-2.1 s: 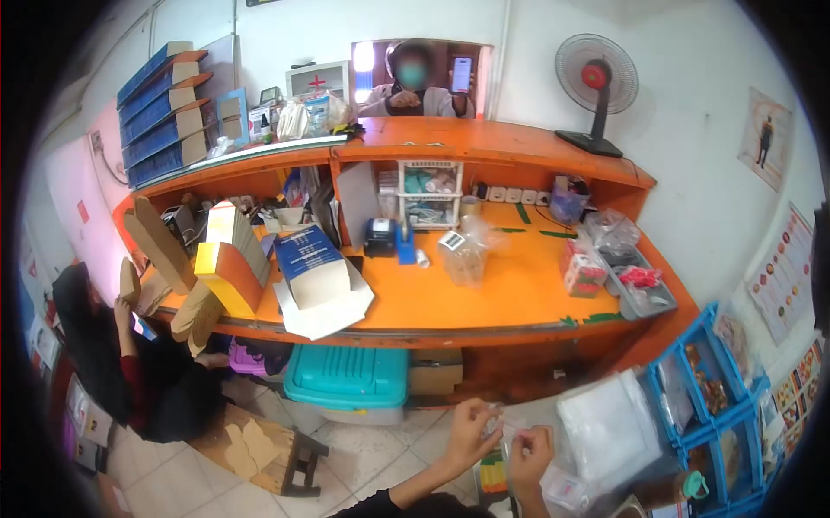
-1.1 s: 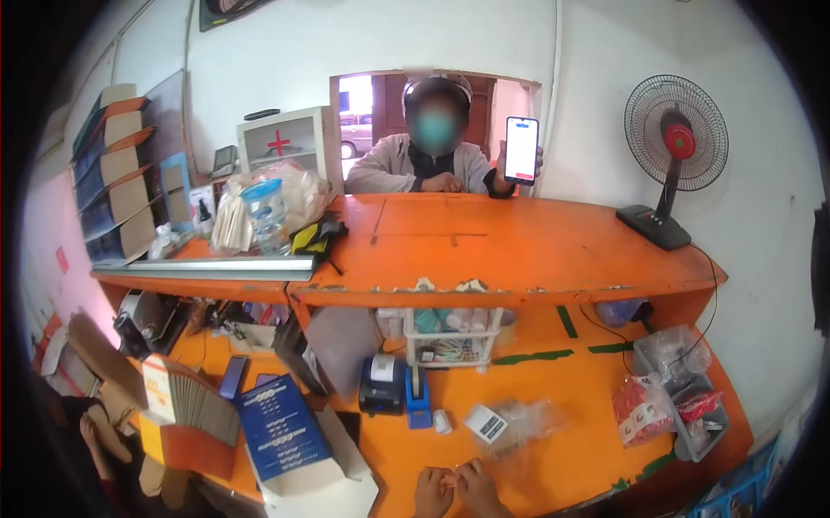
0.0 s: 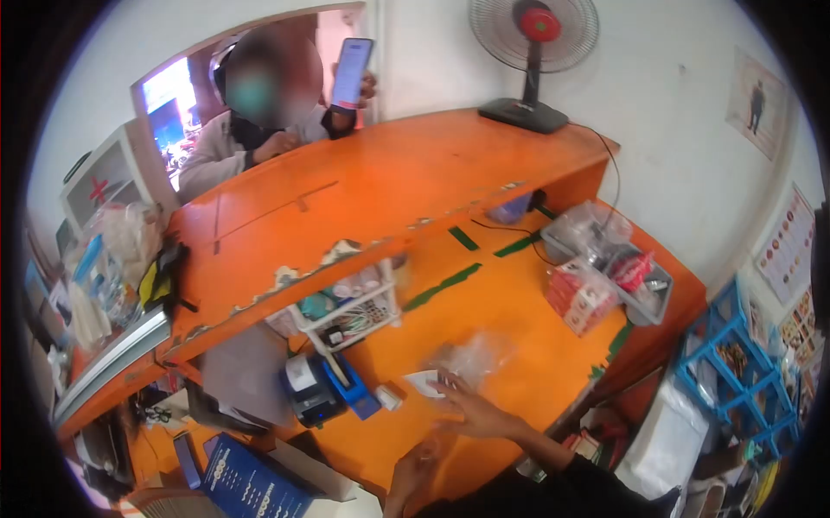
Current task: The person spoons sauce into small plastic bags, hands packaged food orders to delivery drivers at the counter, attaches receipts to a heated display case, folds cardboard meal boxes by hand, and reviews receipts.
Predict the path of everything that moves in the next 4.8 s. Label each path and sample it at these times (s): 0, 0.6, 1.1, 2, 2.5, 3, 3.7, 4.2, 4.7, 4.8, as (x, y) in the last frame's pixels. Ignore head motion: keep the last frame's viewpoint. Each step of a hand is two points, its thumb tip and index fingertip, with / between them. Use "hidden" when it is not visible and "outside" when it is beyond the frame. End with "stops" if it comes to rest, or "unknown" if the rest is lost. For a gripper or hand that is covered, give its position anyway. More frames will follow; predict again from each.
plastic bag of red and white meal boxes: (580, 295) (582, 291) (576, 305) (609, 262) (326, 139) (316, 143) stops
left hand: (437, 453)/(435, 442) (502, 389)/(495, 374) (503, 380)/(489, 378) (494, 403)/(487, 378) (410, 454)/(399, 439) (436, 420)/(423, 396) (625, 497)/(636, 478) outside outside outside
right hand: (438, 420)/(434, 379) (573, 292)/(582, 269) (579, 293)/(582, 281) (650, 175)/(647, 171) (324, 48)/(323, 44) (440, 459)/(425, 432) outside/(607, 493) outside (720, 514)/(722, 510) (715, 516)/(717, 512)

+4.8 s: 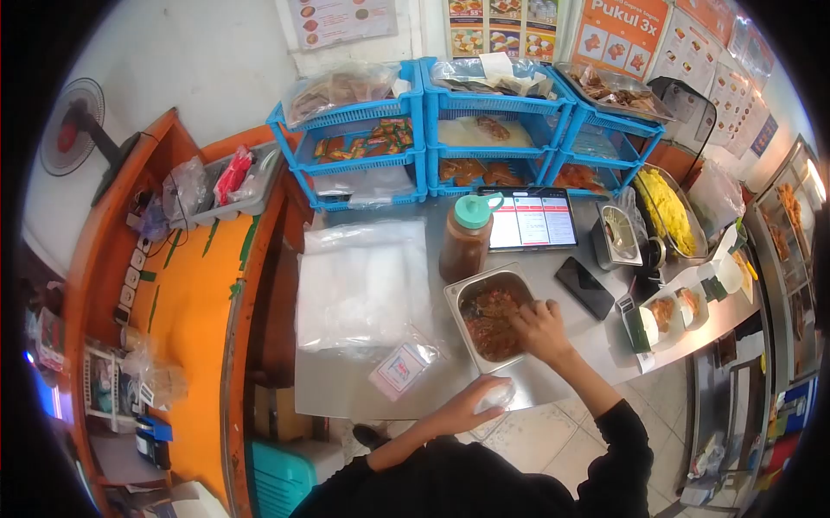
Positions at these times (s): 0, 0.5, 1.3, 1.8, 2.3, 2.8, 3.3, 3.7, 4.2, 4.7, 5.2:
small clear plastic sauce bag: (493, 398) (499, 390) (449, 361) (482, 318) (486, 312) (503, 318) (506, 314) (501, 311) (472, 317) (480, 340) (488, 360)
black long-handled spoon: (499, 316) (521, 335) (527, 327) (560, 292) (544, 310) (540, 305) (541, 307) (540, 306) (532, 302) (541, 326) (541, 326)
left hand: (500, 408)/(508, 380) (504, 403)/(508, 372) (456, 373)/(446, 339) (488, 328)/(473, 282) (493, 319)/(462, 265) (503, 326)/(501, 284) (508, 321)/(507, 290) (506, 323)/(499, 292) (474, 329)/(474, 306) (472, 351)/(476, 323) (470, 354)/(474, 328)
right hand: (524, 322)/(521, 316) (535, 336)/(537, 333) (547, 325)/(549, 327) (592, 310)/(593, 311) (583, 313)/(588, 314) (573, 295)/(576, 291) (591, 308)/(578, 305) (594, 318)/(585, 314) (567, 305)/(568, 298) (500, 335)/(497, 337) (497, 348)/(498, 345)

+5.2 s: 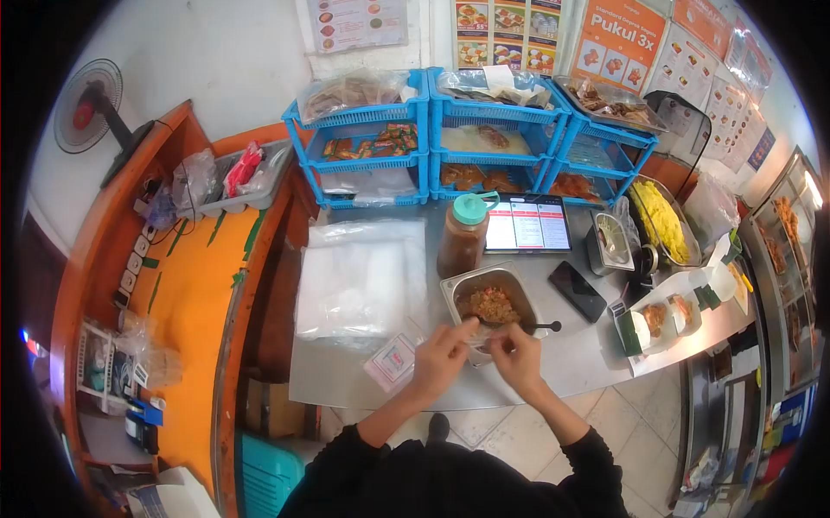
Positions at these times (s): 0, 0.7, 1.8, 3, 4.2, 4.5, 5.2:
small clear plastic sauce bag: (480, 347) (470, 383) (472, 370) hidden hidden hidden hidden
long printed receipt with QR code: hidden hidden hidden hidden (130, 428) (123, 442) (142, 444)
left hand: (463, 340)/(467, 313) (469, 384)/(474, 374) (463, 367)/(460, 360) (197, 373)/(223, 349) (152, 502)/(142, 487) (162, 506)/(156, 494) (133, 441)/(136, 442)
right hand: (489, 337)/(490, 334) (477, 356)/(485, 353) (484, 367)/(505, 300) (518, 141)/(510, 124) (136, 438)/(128, 417) (130, 444)/(128, 441) (137, 441)/(139, 437)

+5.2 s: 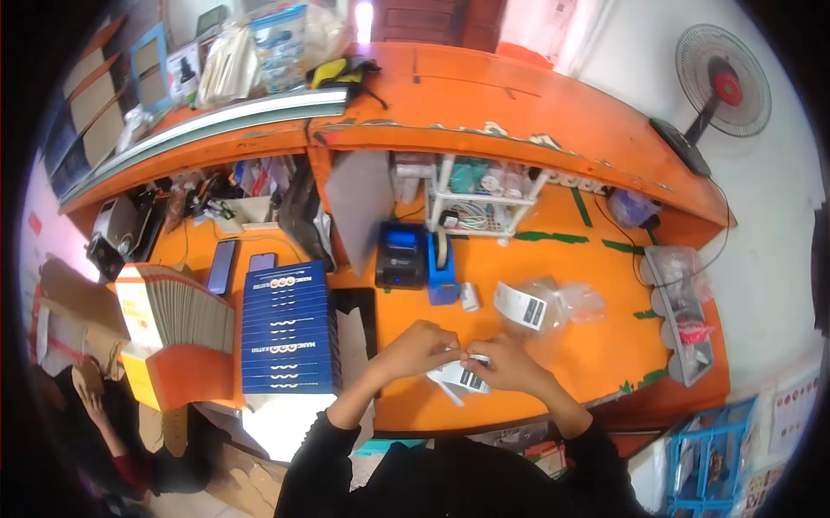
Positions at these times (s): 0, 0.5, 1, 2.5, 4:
long printed receipt with QR code: (464, 376) (526, 393) (549, 403) hidden hidden
short curled receipt slip: (445, 388) (476, 343) (502, 347) hidden hidden
left hand: (459, 353)/(456, 351) (484, 327)/(475, 325) (567, 387)/(564, 390) unknown
right hand: (464, 363)/(467, 357) (536, 374)/(541, 367) (559, 413)/(564, 403) unknown

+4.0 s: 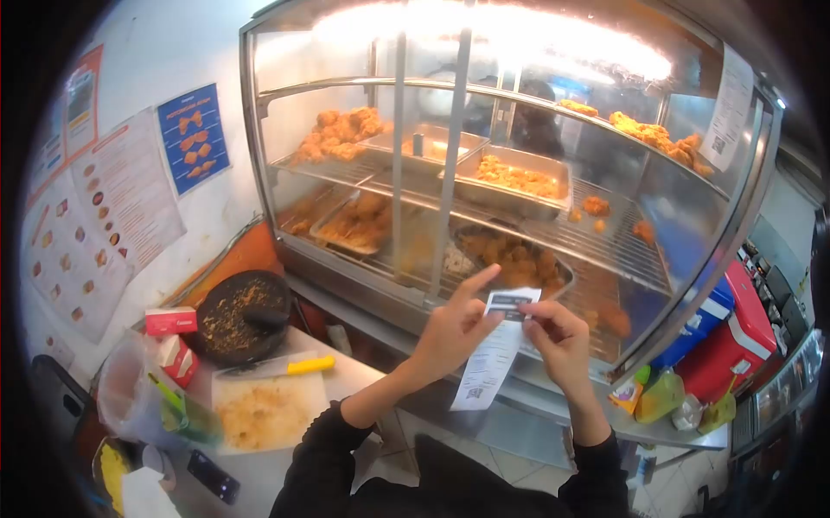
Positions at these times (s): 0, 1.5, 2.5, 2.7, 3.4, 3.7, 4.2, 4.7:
long printed receipt with QR code: (494, 350) (623, 38) (630, 44) (635, 47) (636, 21) (634, 44) stops
left hand: (496, 314)/(492, 267) outside outside outside (635, 12)/outside (629, 22)/outside outside outside
right hand: (527, 321)/(522, 304) outside outside outside outside outside outside outside/(705, 3)

